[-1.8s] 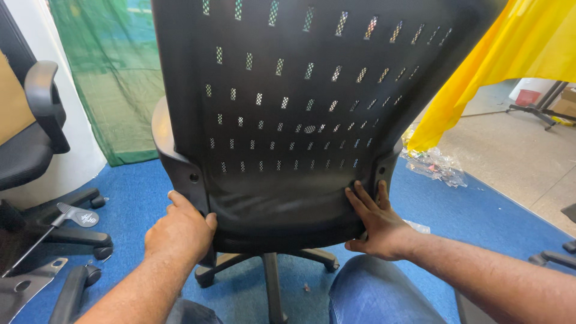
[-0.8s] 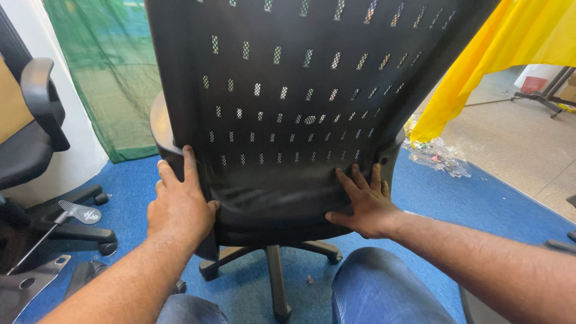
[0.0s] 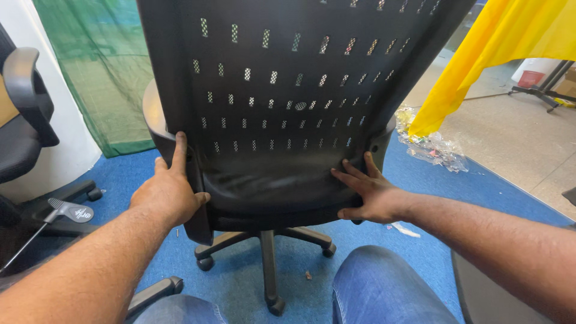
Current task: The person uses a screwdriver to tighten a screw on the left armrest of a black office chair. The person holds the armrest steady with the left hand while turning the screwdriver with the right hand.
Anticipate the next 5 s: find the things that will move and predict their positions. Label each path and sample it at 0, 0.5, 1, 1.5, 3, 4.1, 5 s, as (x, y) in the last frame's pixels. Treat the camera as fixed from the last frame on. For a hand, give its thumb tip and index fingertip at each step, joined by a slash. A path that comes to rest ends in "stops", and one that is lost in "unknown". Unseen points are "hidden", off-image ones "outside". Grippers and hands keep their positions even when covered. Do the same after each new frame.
left hand: (207, 199)/(176, 131) (210, 204)/(180, 136) (221, 218)/(194, 164) (228, 222)/(216, 171) (250, 195)/(232, 126) (258, 191)/(242, 123) (257, 180)/(240, 109)
right hand: (341, 218)/(334, 169) (341, 223)/(337, 172) (335, 222)/(338, 173) (328, 225)/(330, 177) (326, 194)/(335, 136) (321, 198)/(330, 140) (322, 184)/(337, 124)

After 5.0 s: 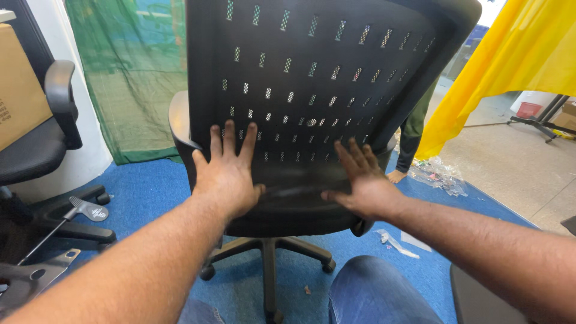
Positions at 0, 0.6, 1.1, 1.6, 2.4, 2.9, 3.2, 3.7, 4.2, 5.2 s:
left hand: (263, 190)/(250, 123) (266, 196)/(258, 127) (282, 195)/(259, 148) (279, 191)/(265, 153) (279, 201)/(274, 141) (282, 195)/(267, 128) (295, 191)/(271, 127) (280, 177)/(268, 120) (256, 179)/(232, 112) outside
right hand: (323, 196)/(339, 141) (315, 207)/(330, 156) (319, 204)/(330, 172) (318, 194)/(312, 167) (329, 198)/(331, 172) (332, 196)/(335, 166) (323, 195)/(335, 155) (321, 187)/(333, 139) (272, 189)/(273, 154) outside

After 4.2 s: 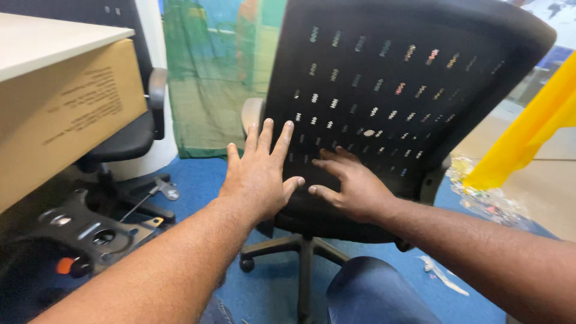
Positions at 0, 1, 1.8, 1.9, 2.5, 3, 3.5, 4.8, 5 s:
black office chair with perforated backrest: (360, 146) (360, 146) (360, 146) (360, 146) (360, 146) (360, 146) (360, 146) (344, 167) (341, 166)
black-handled screwdriver: hidden outside (87, 218) (128, 222) (306, 226) (324, 227) (333, 263) (332, 234) (336, 234)
black-handled screwdriver: hidden outside (57, 230) (100, 229) (245, 228) (308, 229) (322, 246) hidden hidden
left hand: (301, 181)/(287, 121) outside (42, 153)/(86, 183) (94, 160)/(125, 188) (255, 200)/(258, 198) (312, 200)/(317, 204) (328, 212)/(330, 215) (290, 198)/(262, 191) (291, 192)/(250, 175)
right hand: (313, 192)/(316, 161) outside (71, 206)/(98, 176) (108, 218)/(113, 200) (303, 236)/(300, 235) (324, 220)/(313, 226) (333, 247)/(337, 248) (330, 236)/(328, 247) (335, 239)/(336, 248)

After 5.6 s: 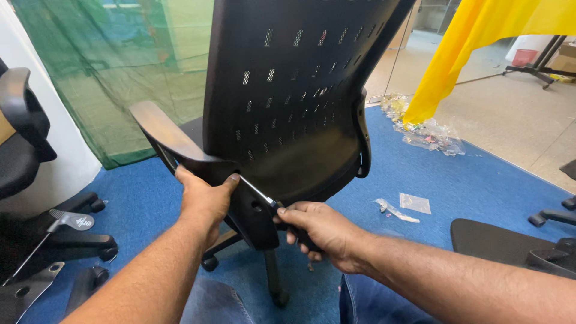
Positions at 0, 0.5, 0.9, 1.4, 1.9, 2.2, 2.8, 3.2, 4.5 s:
black-handled screwdriver: (279, 210) (282, 213) (280, 210) (290, 208) (308, 203) (302, 207) (302, 201) (295, 204) (289, 211)
left hand: (238, 179)/(184, 162) (238, 173)/(192, 166) (238, 178)/(199, 168) (247, 172)/(241, 176) (263, 171)/(245, 184) (259, 168)/(211, 160) (254, 168)/(187, 172) (254, 172)/(198, 161) (252, 168)/(222, 170)
right hand: (281, 210)/(277, 226) (287, 200)/(271, 221) (284, 202)/(277, 219) (287, 199)/(273, 192) (304, 195)/(289, 185) (300, 192)/(284, 187) (302, 191)/(281, 188) (290, 192)/(274, 189) (286, 199)/(269, 194)

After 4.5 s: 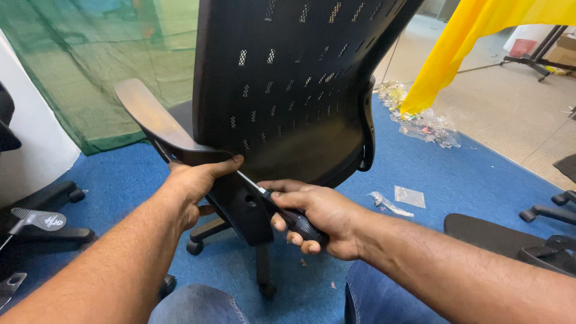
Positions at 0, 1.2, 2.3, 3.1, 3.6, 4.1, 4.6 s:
black-handled screwdriver: (281, 206) (288, 202) (286, 204) (289, 201) (289, 186) (287, 190) (290, 193)
left hand: (242, 159)/(210, 160) (244, 161)/(214, 167) (242, 163)/(210, 167) (244, 159)/(204, 167) (242, 158)/(230, 167) (242, 156)/(231, 165) (243, 155)/(217, 168)
right hand: (278, 194)/(261, 188) (286, 192)/(265, 189) (281, 196)/(263, 190) (287, 191)/(268, 190) (291, 180)/(273, 181) (281, 185)/(265, 185) (284, 181)/(268, 181)

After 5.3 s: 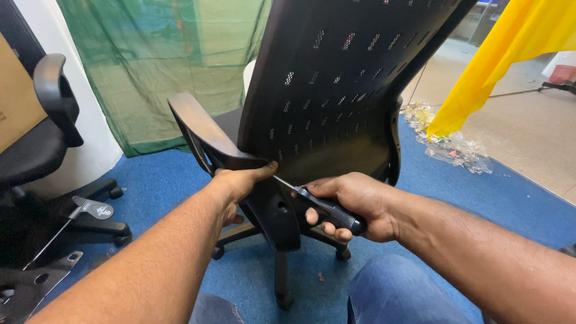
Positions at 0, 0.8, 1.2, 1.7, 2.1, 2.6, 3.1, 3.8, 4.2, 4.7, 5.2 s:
black-handled screwdriver: (318, 202) (324, 197) (326, 195) (327, 192) (324, 198) (323, 185) (324, 188) (316, 200) (302, 200) (297, 204) (300, 212)
left hand: (278, 163)/(251, 171) (280, 162)/(253, 171) (281, 162)/(252, 173) (282, 163)/(258, 171) (282, 161)/(253, 172) (279, 158)/(254, 173) (280, 159)/(251, 173) (276, 165)/(269, 175) (261, 165)/(249, 174) (246, 175)/(242, 165) (261, 165)/(250, 171)
right hand: (313, 186)/(295, 197) (324, 185)/(315, 195) (327, 186)/(318, 195) (332, 179)/(310, 186) (318, 188)/(299, 186) (342, 168)/(312, 178) (326, 184)/(321, 190) (313, 197)/(295, 195) (305, 181)/(290, 198) (298, 193)/(284, 204) (301, 198)/(293, 212)

